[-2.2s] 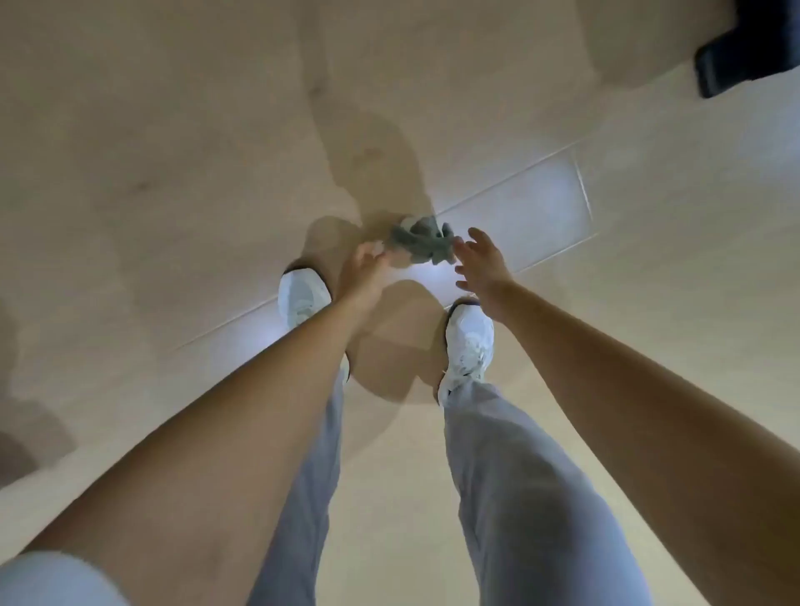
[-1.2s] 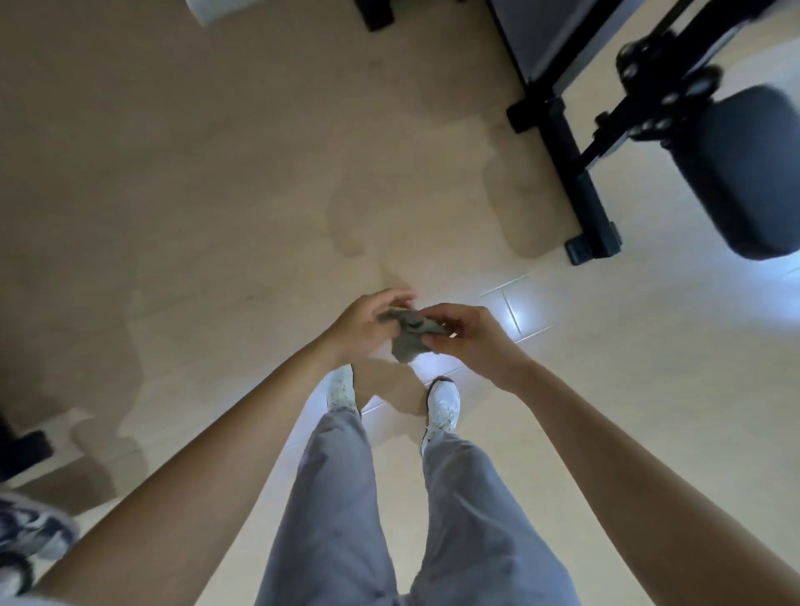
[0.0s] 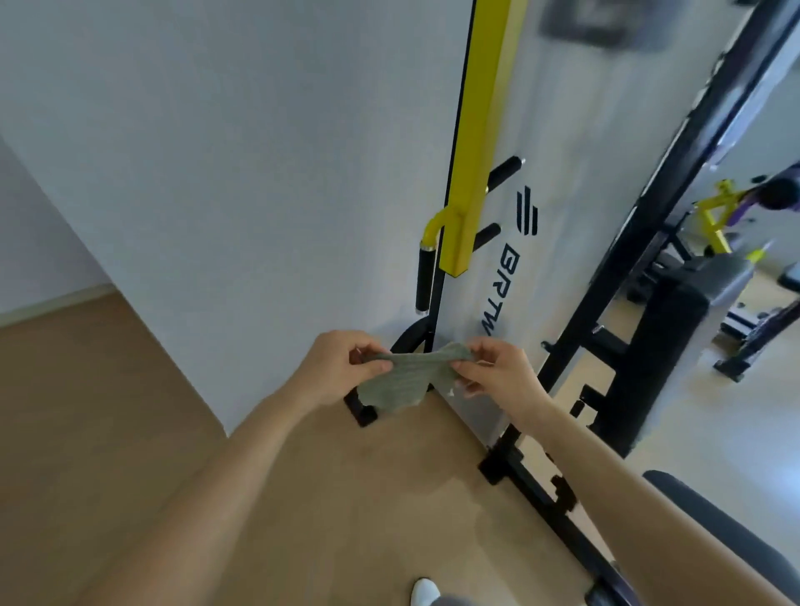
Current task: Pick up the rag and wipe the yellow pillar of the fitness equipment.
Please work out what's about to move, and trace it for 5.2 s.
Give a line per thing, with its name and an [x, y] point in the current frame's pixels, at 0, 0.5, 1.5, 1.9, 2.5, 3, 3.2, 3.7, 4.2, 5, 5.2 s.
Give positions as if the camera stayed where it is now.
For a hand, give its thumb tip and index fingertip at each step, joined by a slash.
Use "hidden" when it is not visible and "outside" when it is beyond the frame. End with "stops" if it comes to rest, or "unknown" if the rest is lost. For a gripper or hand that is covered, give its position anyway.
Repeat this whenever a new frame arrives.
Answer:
gray-green cleaning rag: [410, 376] [437, 201] [452, 195] [451, 178] [470, 97] [465, 120] [468, 101] outside outside [477, 131] [472, 169]
left hand: [389, 366]/[392, 362] [423, 181]/[422, 173] [445, 205]/[452, 199] [456, 177]/[452, 155] [476, 84]/[467, 68] [470, 108]/[469, 95] [474, 83]/[474, 72] outside outside [476, 120]/[473, 99] [466, 163]/[465, 144]
right hand: [456, 367]/[456, 364] [477, 206]/[478, 188] [451, 211]/[464, 199] [465, 192]/[473, 169] [495, 89]/[504, 68] [480, 126]/[490, 108] [489, 96]/[501, 75] outside outside [490, 132]/[507, 110] [483, 176]/[497, 158]

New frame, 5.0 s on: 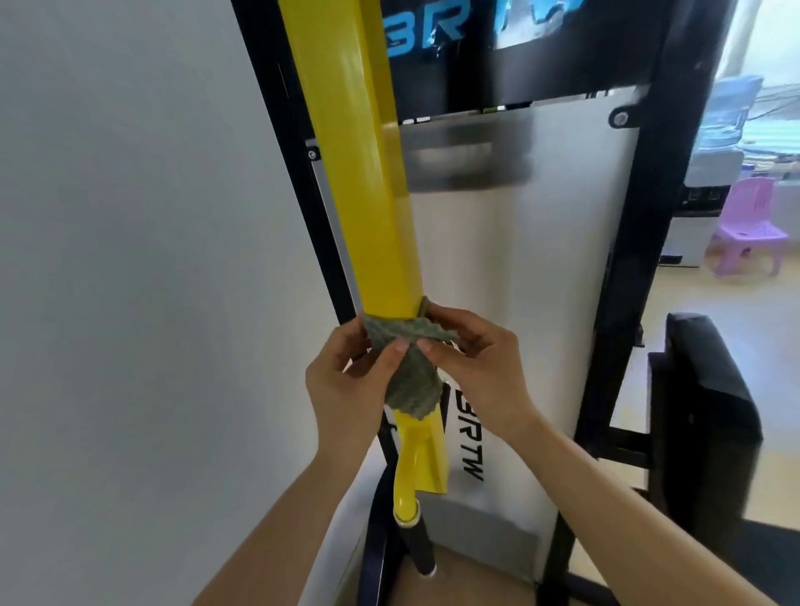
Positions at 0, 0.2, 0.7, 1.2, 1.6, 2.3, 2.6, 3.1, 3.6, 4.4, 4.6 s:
gray-green cleaning rag: [411, 359] [417, 390] [430, 429] [425, 453] [444, 476] [431, 471] [443, 456] [446, 481] [449, 482] [453, 498] [458, 506]
left hand: [397, 340]/[380, 317] [403, 385]/[386, 358] [423, 423]/[400, 410] [427, 470]/[407, 451] [413, 468]/[403, 450] [414, 476]/[397, 460] [415, 481]/[395, 462] [414, 481]/[398, 458] [419, 487]/[401, 461] [411, 475]/[397, 452] [422, 485]/[407, 463]
right hand: [423, 343]/[428, 307] [433, 387]/[435, 352] [441, 447]/[442, 412] [435, 454]/[434, 426] [465, 448]/[464, 425] [425, 473]/[424, 427] [422, 464]/[426, 412] [429, 496]/[441, 464] [444, 503]/[448, 452] [443, 490]/[445, 483] [455, 501]/[460, 471]

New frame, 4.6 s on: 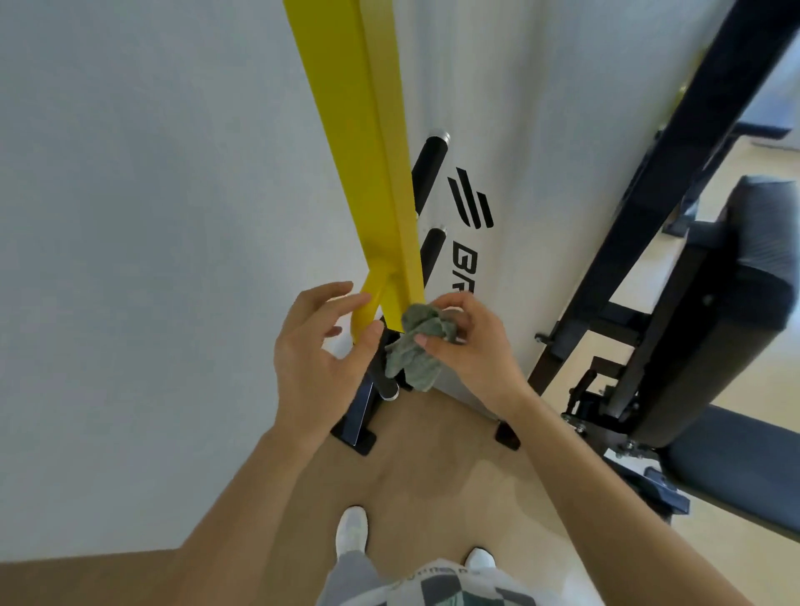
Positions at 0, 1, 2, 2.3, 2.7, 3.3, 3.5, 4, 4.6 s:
gray-green cleaning rag: [419, 345] [376, 288] [376, 266] [344, 179] [304, 31] [314, 39] [316, 41] outside [327, 79]
left hand: [377, 317]/[366, 294] [374, 292]/[374, 280] [375, 274]/[376, 249] [354, 195]/[339, 153] [310, 52]/outside [313, 65]/[310, 16] [314, 56]/[321, 24] outside [336, 62]/[335, 40]
right hand: [416, 340]/[428, 313] [352, 287]/[407, 237] [361, 285]/[413, 244] [360, 283]/[406, 240] [340, 103]/[394, 4] [336, 108]/outside [344, 109]/[385, 6] outside [329, 74]/outside

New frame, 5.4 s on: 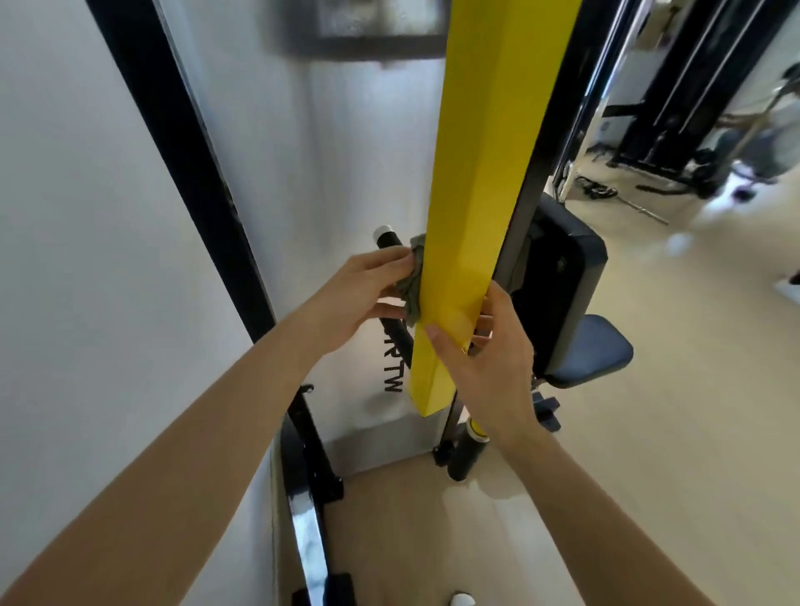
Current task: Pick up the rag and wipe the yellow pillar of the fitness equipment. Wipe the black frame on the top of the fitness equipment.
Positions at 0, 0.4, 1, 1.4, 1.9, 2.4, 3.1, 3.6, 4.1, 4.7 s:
gray-green cleaning rag: [414, 277] [419, 226] [420, 193] [416, 293] [408, 366] [384, 396] [364, 371] [321, 290] outside outside
left hand: [410, 259]/[428, 262] [415, 220]/[434, 218] [412, 186]/[434, 173] [408, 295]/[415, 296] [403, 361]/[413, 356] [364, 382]/[385, 381] [338, 364]/[341, 357] [283, 230]/[278, 228] outside unknown
right hand: [431, 321]/[477, 277] [429, 307]/[487, 266] [425, 283]/[484, 243] [434, 300]/[490, 251] [445, 323]/[493, 275] [413, 378]/[426, 356] [413, 359]/[408, 350] [382, 256]/[374, 234] outside unknown

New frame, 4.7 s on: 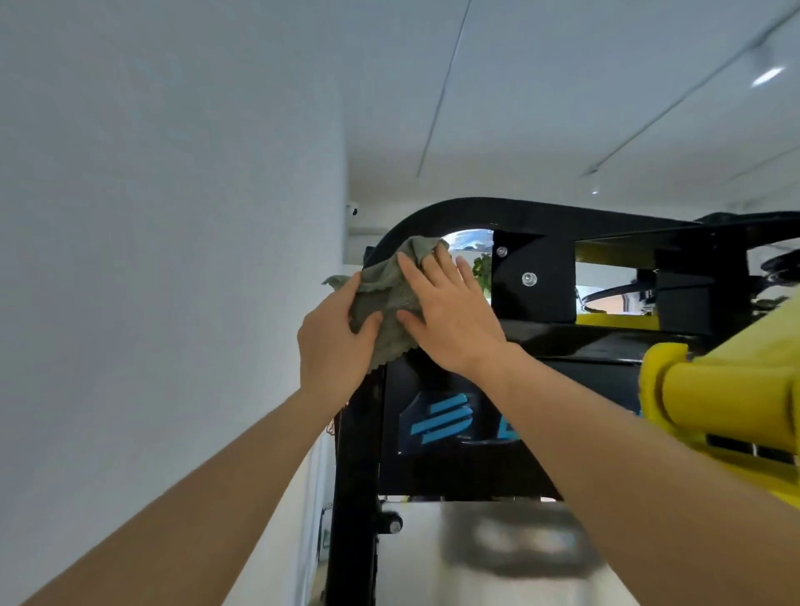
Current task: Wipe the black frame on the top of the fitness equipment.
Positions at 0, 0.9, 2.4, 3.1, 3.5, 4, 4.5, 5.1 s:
gray-green cleaning rag: [389, 297] [534, 226] [383, 274] [458, 343] [510, 345] [516, 329] [545, 289] [550, 342]
left hand: [377, 310]/[360, 268] [515, 207]/[507, 200] [375, 291]/[365, 290] [434, 329]/[434, 307] [497, 336]/[476, 331] [499, 320]/[496, 303] [518, 286]/[521, 273] [541, 332]/[528, 309]
right hand: [398, 307]/[405, 246] [542, 235]/[555, 214] [402, 273]/[377, 237] [466, 327]/[476, 320] [529, 324]/[535, 318] [540, 309]/[536, 304] [574, 272]/[565, 270] [561, 330]/[578, 316]

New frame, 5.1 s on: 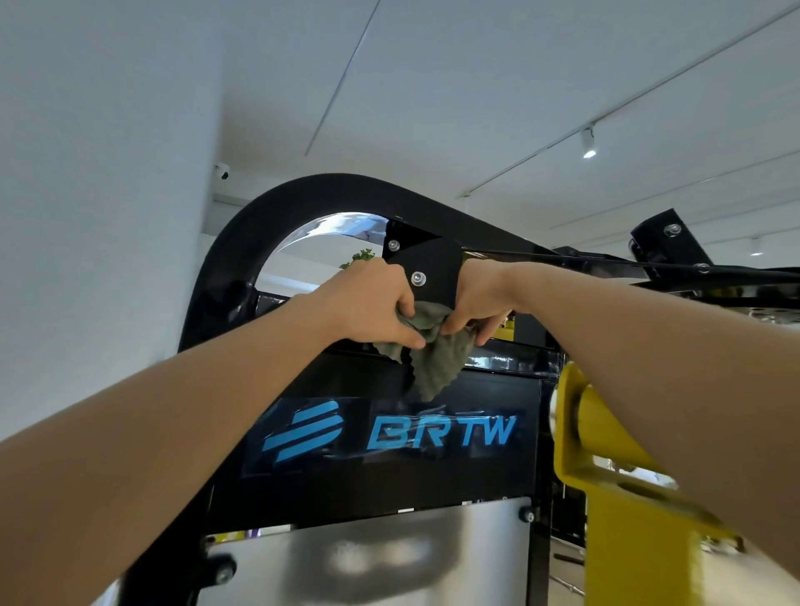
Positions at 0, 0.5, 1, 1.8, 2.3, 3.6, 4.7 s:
gray-green cleaning rag: [431, 346] [341, 328] [228, 287] [190, 433] [144, 582] outside outside
left hand: [426, 334]/[414, 309] [314, 313]/[305, 301] [211, 287]/[199, 266] [165, 434]/[176, 440] outside/[131, 590] outside outside
right hand: [442, 334]/[460, 321] [347, 315]/[363, 308] [245, 287]/[252, 253] [205, 456]/[211, 416] outside/[169, 565] outside outside

